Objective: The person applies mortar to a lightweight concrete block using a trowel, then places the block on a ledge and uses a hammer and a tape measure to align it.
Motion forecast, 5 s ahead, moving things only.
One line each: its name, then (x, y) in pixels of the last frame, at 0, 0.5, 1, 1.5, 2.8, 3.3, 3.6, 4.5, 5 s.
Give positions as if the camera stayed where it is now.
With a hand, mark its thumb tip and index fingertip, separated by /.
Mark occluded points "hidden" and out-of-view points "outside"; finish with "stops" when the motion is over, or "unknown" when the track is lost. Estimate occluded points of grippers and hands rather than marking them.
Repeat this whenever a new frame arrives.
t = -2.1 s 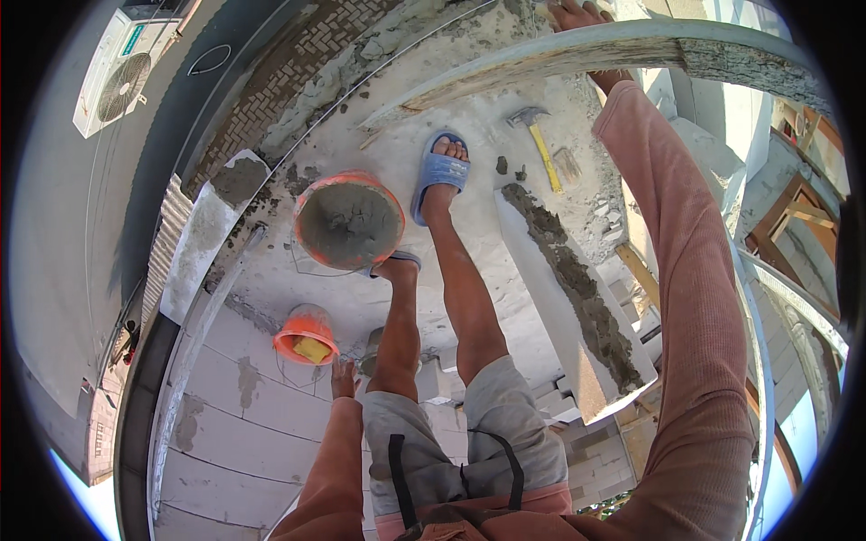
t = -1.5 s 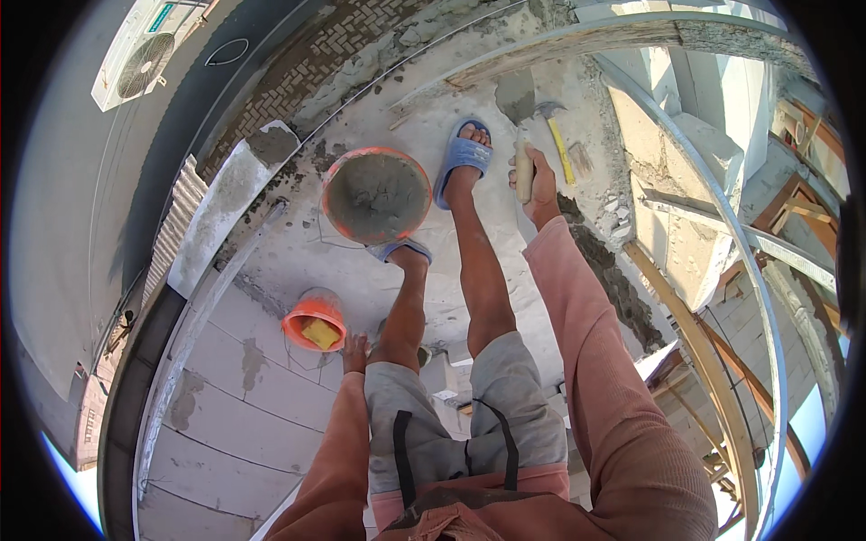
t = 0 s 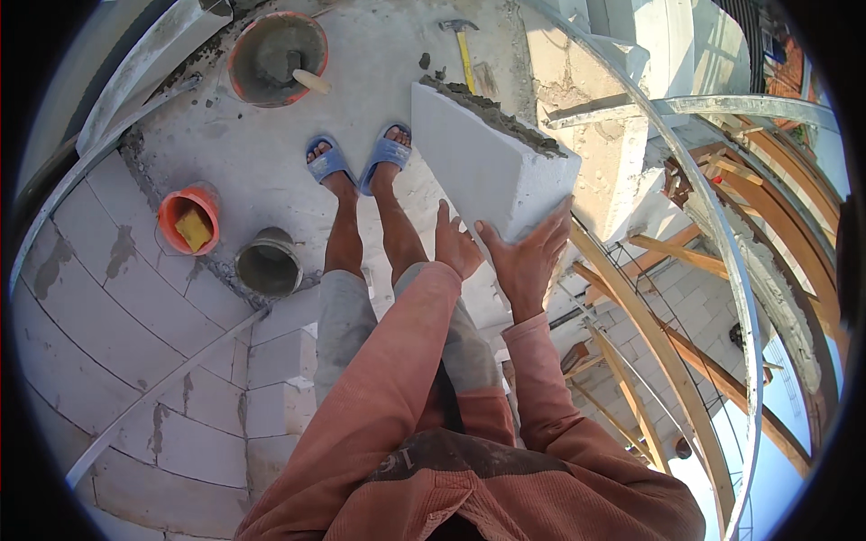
white lightweight concrete block: (490, 156) (489, 150) (506, 105) (502, 76) (419, 159) (318, 186) (278, 221) hidden outside
left hand: (436, 196)/(463, 208) (458, 173)/(489, 163) (474, 112)/(495, 107) (473, 98)/(506, 105) (366, 208)/(323, 172) (264, 269)/(230, 238) (222, 309)/(174, 273) unknown
right hand: (479, 223)/(569, 196) (502, 208)/(580, 170) (543, 184)/(504, 158) (542, 127)/(489, 123) (557, 152)/(487, 131) (483, 117)/(433, 81) (460, 96)/(354, 85) unknown

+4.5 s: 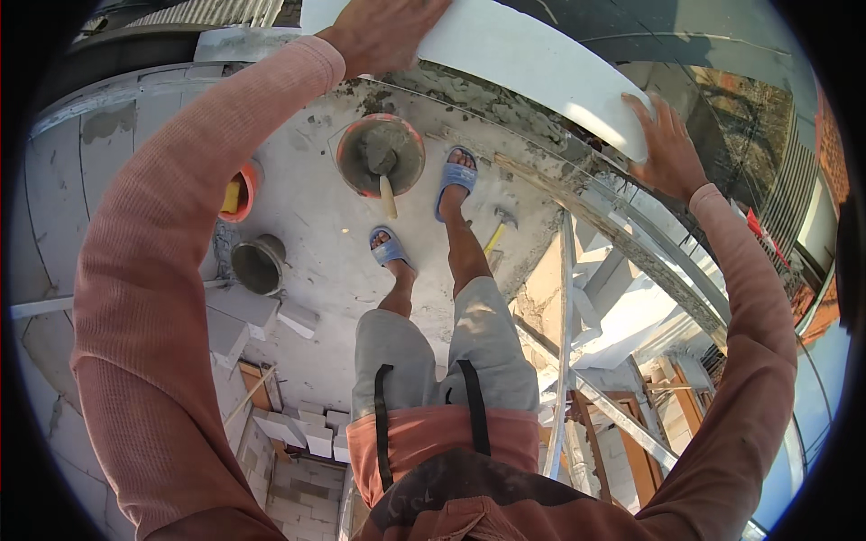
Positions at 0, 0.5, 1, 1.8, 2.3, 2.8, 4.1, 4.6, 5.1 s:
white lightweight concrete block: (501, 51) (522, 89) (494, 98) (477, 106) (480, 110) (473, 109) (489, 110) (481, 104) (473, 104)
left hand: (417, 31)/outside (464, 74)/(496, 36) (454, 71)/(470, 52) (428, 84)/(448, 62) (427, 88)/(448, 64) (428, 88)/(452, 62) (406, 46)/(395, 45) (390, 49)/(390, 46) (390, 45)/(391, 45)
right hand: (636, 153)/(625, 90) (626, 165)/(611, 114) (584, 159)/(571, 114) (564, 165)/(550, 122) (561, 166)/(546, 123) (562, 165)/(548, 122) (586, 131)/(592, 153) (589, 123)/(577, 135) (589, 134)/(575, 143)

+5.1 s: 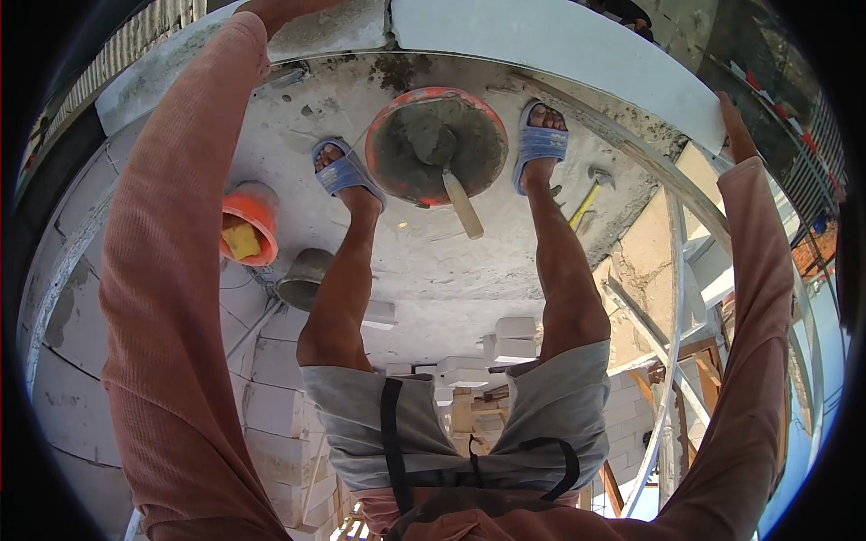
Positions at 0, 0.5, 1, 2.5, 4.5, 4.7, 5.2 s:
white lightweight concrete block: (568, 43) (590, 55) (592, 51) (590, 10) stops
claw hammer with yellow handle: (587, 200) (587, 200) (587, 200) (597, 191) (503, 107) (509, 115) (514, 107)
left hand: outside outside (545, 21)/outside (445, 32)/outside (516, 38)/outside stops
right hand: (717, 89)/(696, 94) (713, 81)/(697, 88) (694, 57)/(692, 55) (593, 200)/(601, 190) (496, 139)/(505, 138) (504, 140)/(512, 138) (506, 133)/(514, 131)

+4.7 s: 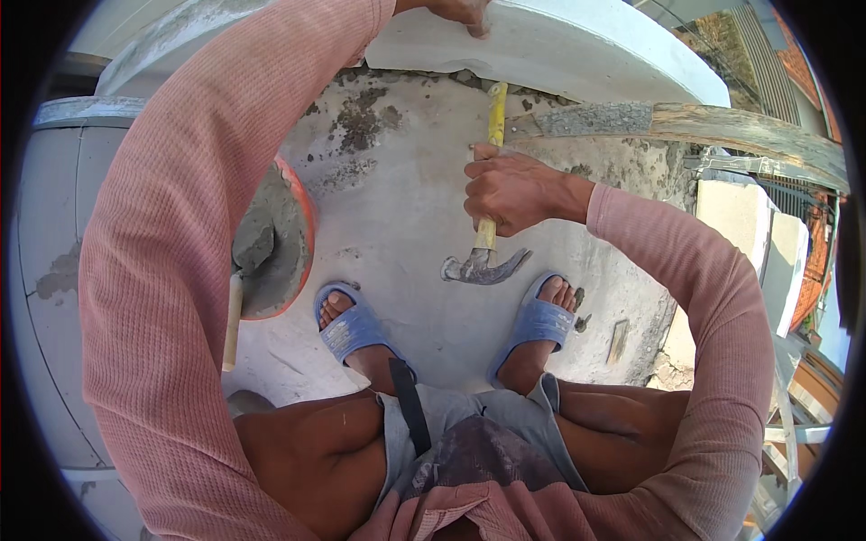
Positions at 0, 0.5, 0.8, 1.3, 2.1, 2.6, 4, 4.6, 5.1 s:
claw hammer with yellow handle: (491, 183) (495, 168) (505, 217) (601, 251) (614, 186) (626, 212) (689, 174) (697, 167) (695, 194)
left hand: (476, 30)/outside (475, 27)/outside (478, 24)/outside (539, 37)/outside (531, 34)/outside (530, 31)/outside (532, 35)/outside (529, 33)/outside (551, 48)/outside
right hand: (490, 211)/(499, 204) (491, 198)/(500, 193) (509, 262)/(520, 250) (594, 287)/(601, 280) (609, 212)/(614, 209) (610, 224)/(619, 221) (691, 149)/(688, 137) (694, 144)/(688, 132) (696, 167)/(691, 171)

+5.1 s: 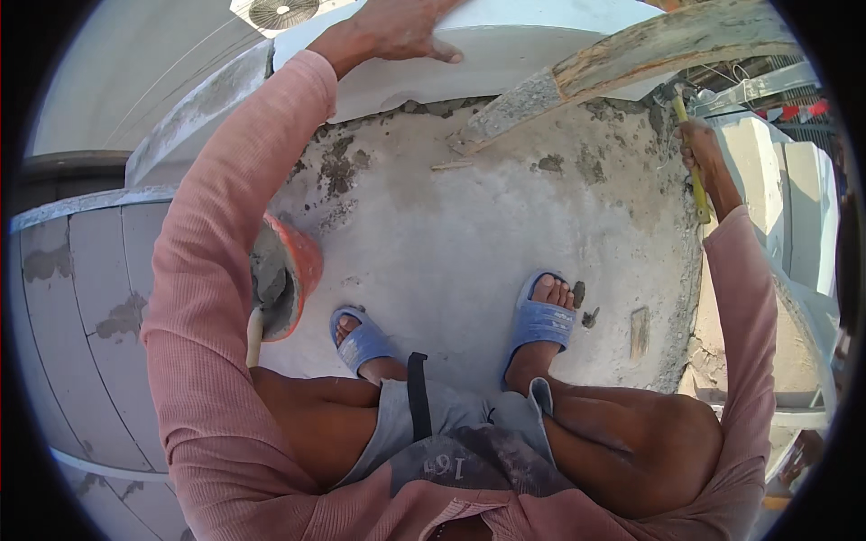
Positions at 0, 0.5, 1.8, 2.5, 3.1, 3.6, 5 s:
claw hammer with yellow handle: (690, 149) (673, 202) (543, 202) (535, 196) (523, 231) (433, 222) (472, 258)
left hand: (455, 58)/outside (312, 95)/(294, 13) (425, 62)/outside (429, 66)/outside (403, 62)/outside (389, 72)/outside (381, 67)/outside
right hand: (680, 119)/(676, 124) (666, 170)/(669, 187) (553, 207)/(553, 200) (550, 193)/(550, 187) (541, 254)/(545, 245) (461, 239)/(467, 229) (486, 270)/(494, 262)

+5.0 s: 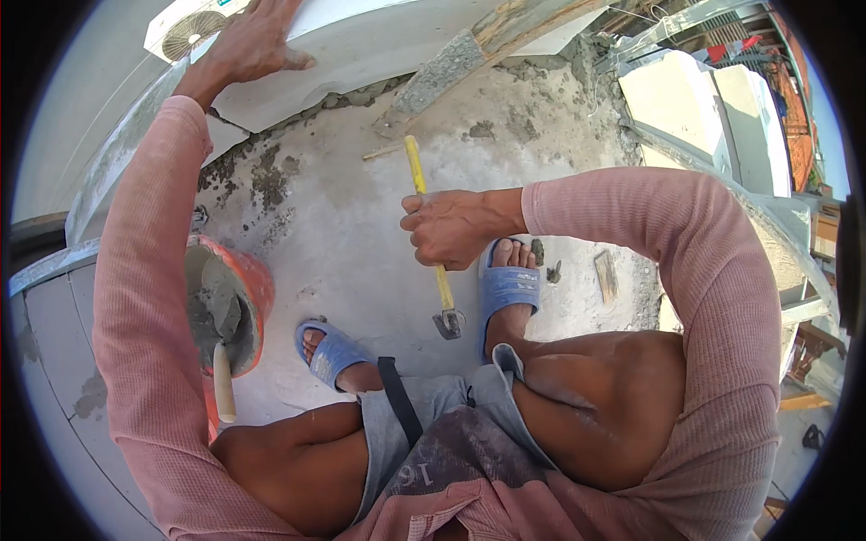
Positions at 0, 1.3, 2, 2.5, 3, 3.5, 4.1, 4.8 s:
claw hammer with yellow handle: (430, 233) (549, 160) (544, 190) (550, 194) stops
left hand: (310, 55)/outside (275, 22)/outside (281, 79)/(270, 2) (225, 97)/(236, 17) (225, 96)/(235, 19) (226, 92)/(233, 20) (240, 100)/(232, 24) (169, 78)/(177, 61)
right hand: (445, 246)/(451, 236) (548, 175)/(550, 167) (544, 200)/(548, 188) (574, 36)/(569, 19) (575, 36)/(568, 24) (570, 36)/(562, 25) (587, 54)/(583, 36) (570, 152)/(564, 141)

